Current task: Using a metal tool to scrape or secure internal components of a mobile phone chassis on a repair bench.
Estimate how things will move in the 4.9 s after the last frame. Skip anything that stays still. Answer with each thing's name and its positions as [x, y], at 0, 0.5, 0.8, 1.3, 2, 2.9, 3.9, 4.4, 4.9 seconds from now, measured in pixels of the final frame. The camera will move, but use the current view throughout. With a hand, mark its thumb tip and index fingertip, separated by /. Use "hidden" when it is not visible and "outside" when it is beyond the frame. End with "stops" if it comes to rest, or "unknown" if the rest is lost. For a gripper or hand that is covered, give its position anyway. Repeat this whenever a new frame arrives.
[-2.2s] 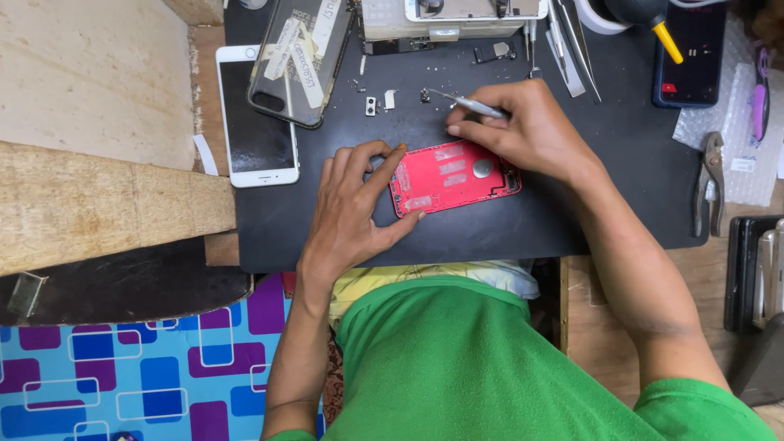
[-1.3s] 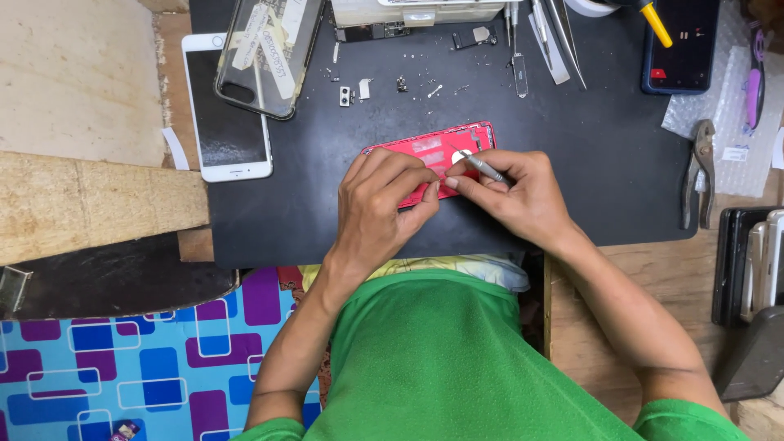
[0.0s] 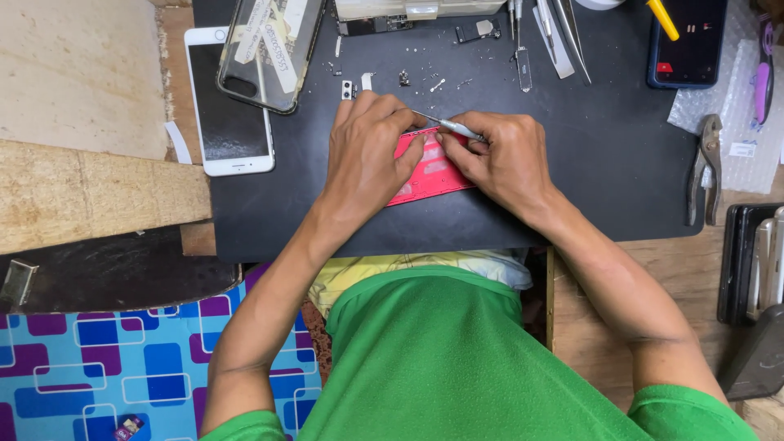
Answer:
slim metal precision screwdriver: [457, 127] [486, 118] [483, 113] [449, 118] [444, 122] [469, 119] [481, 113] [566, 134] [566, 134]
left hand: [419, 141]/[421, 129] [424, 135]/[423, 134] [425, 133]/[423, 134] [423, 132]/[421, 133] [418, 139]/[424, 127] [427, 126]/[386, 96] [419, 138]/[396, 105] [426, 124]/[420, 129] [428, 122]/[422, 126]
right hand: [445, 139]/[445, 132] [465, 130]/[459, 122] [465, 126]/[464, 117] [441, 129]/[441, 118] [439, 130]/[444, 124] [458, 120]/[459, 117] [471, 111]/[467, 108] [561, 128]/[561, 125] [559, 129]/[560, 126]

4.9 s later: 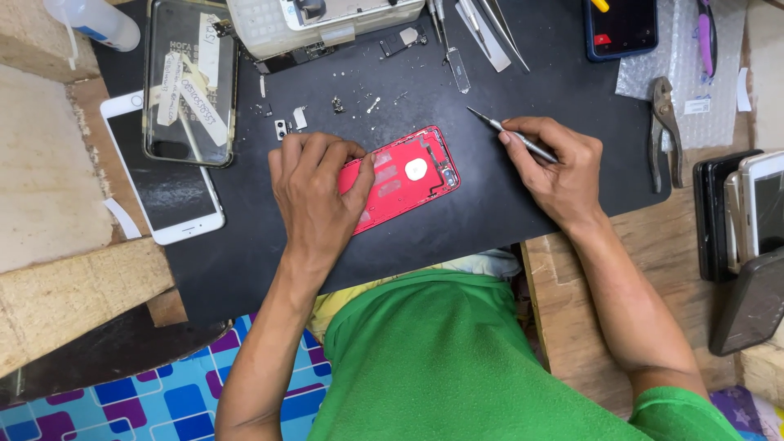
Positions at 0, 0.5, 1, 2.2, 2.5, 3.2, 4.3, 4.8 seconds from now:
red phone chassis: [391, 181] [390, 182] [386, 184] [385, 187] [385, 186] [385, 186] [397, 200] [397, 199]
slim metal precision screwdriver: [512, 135] [515, 135] [483, 160] [424, 163] [424, 163] [435, 158] [423, 202] [422, 201]
left hand: [367, 154]/[361, 160] [368, 156]/[360, 161] [365, 161]/[365, 154] [364, 158]/[364, 158] [365, 158]/[365, 157] [366, 158]/[365, 155] [366, 182]/[369, 180] [367, 182]/[370, 180]
right hand: [504, 131]/[504, 128] [511, 128]/[510, 129] [472, 155]/[470, 152] [417, 161]/[412, 159] [418, 161]/[412, 160] [425, 156]/[419, 150] [418, 201]/[421, 196] [416, 199]/[421, 195]

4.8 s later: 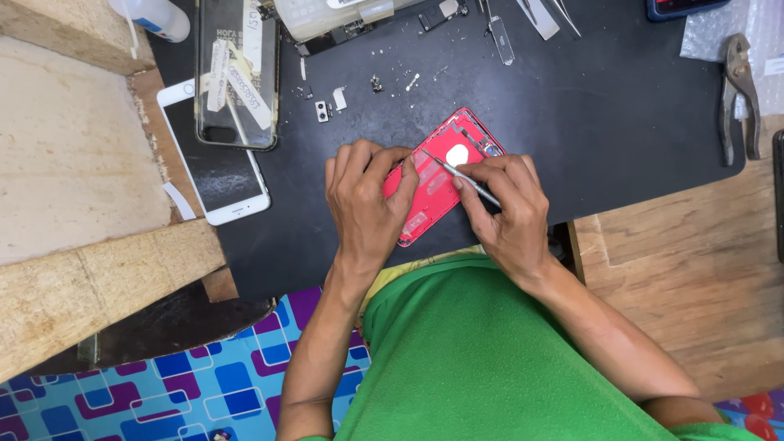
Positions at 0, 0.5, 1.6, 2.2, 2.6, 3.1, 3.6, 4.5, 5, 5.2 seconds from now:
red phone chassis: [437, 176] [437, 176] [435, 178] [434, 177] [434, 177] [433, 179] [431, 183] [432, 187] [426, 188] [425, 188]
slim metal precision screwdriver: [463, 178] [458, 177] [455, 182] [456, 179] [456, 181] [457, 180] [456, 182] [451, 143] [420, 129] [416, 129]
left hand: [406, 160]/[409, 158] [406, 161]/[409, 157] [406, 161]/[409, 159] [406, 161]/[409, 159] [406, 161]/[409, 159] [404, 160]/[406, 160] [404, 164]/[404, 164] [404, 171]/[404, 161] [400, 168]/[398, 167] [400, 168]/[397, 169]
right hand: [457, 177]/[462, 172] [456, 181]/[458, 173] [454, 185]/[452, 179] [453, 181]/[460, 175] [457, 178]/[466, 178] [452, 177]/[464, 178] [450, 179]/[463, 178] [438, 143]/[438, 136] [409, 129]/[405, 126] [406, 130]/[403, 125]

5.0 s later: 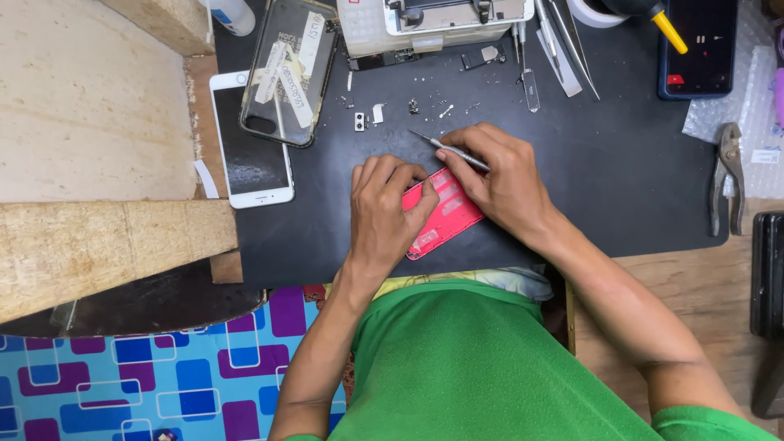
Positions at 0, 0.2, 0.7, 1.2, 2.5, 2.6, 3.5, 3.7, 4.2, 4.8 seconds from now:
slim metal precision screwdriver: [451, 151] [448, 150] [464, 150] [562, 159] [564, 162] [564, 163] [466, 213] [466, 213] stops
right hand: [441, 149]/[438, 146] [438, 150]/[437, 145] [452, 152]/[450, 144] [555, 153]/[557, 149] [558, 153]/[559, 152] [557, 154]/[558, 153] [459, 211]/[464, 205] [459, 211]/[464, 205] stops

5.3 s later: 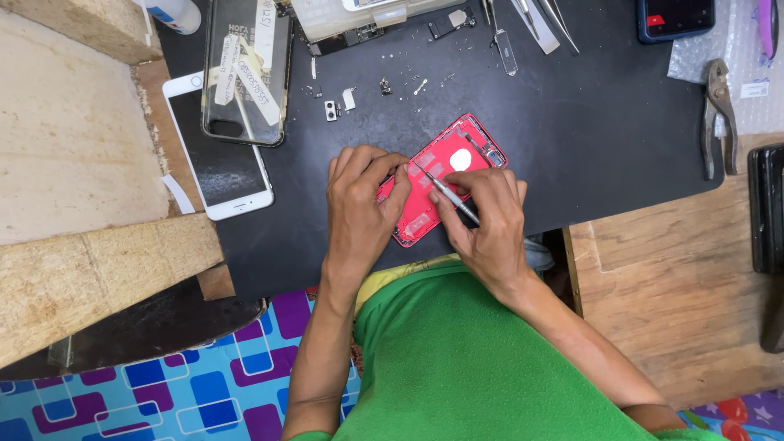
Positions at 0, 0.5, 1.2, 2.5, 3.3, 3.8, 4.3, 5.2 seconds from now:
slim metal precision screwdriver: [447, 192] [448, 192] [447, 192] [448, 192] [446, 190] [521, 146] [463, 135] [458, 162]
left hand: [402, 168]/[407, 165] [403, 169]/[407, 166] [402, 169]/[408, 166] [402, 169]/[407, 166] [400, 170]/[406, 167] [405, 168]/[406, 164] [405, 165]/[408, 164] [404, 161]/[403, 144]
right hand: [433, 193]/[448, 184] [433, 191]/[453, 181] [432, 192]/[454, 185] [440, 188]/[452, 189] [436, 191]/[451, 189] [513, 144]/[519, 132] [455, 137]/[448, 131] [454, 158]/[449, 158]

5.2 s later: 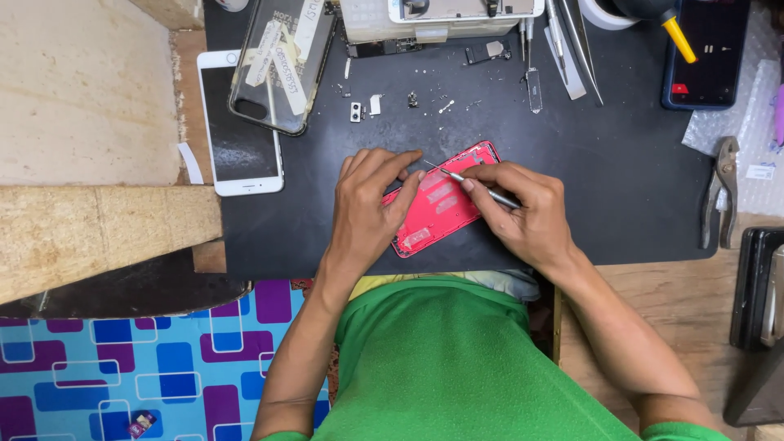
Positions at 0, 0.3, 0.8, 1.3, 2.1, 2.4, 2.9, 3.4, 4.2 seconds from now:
red phone chassis: [440, 200] [441, 199] [441, 198] [441, 198] [442, 198] [442, 198] [452, 197] stops
slim metal precision screwdriver: [472, 185] [472, 187] [471, 188] [472, 189] [471, 189] [472, 188] [511, 205] [486, 204] [482, 203]
left hand: [420, 173]/[422, 156] [421, 173]/[423, 161] [419, 170]/[424, 166] [419, 171]/[423, 167] [418, 170]/[423, 165] [421, 171]/[423, 163] [426, 174]/[428, 172] stops
right hand: [469, 180]/[463, 179] [466, 181]/[461, 181] [466, 184]/[460, 183] [465, 184]/[458, 183] [464, 184]/[457, 182] [466, 183]/[458, 181] [502, 199]/[504, 193] [481, 200]/[486, 196] [475, 199]/[480, 194]

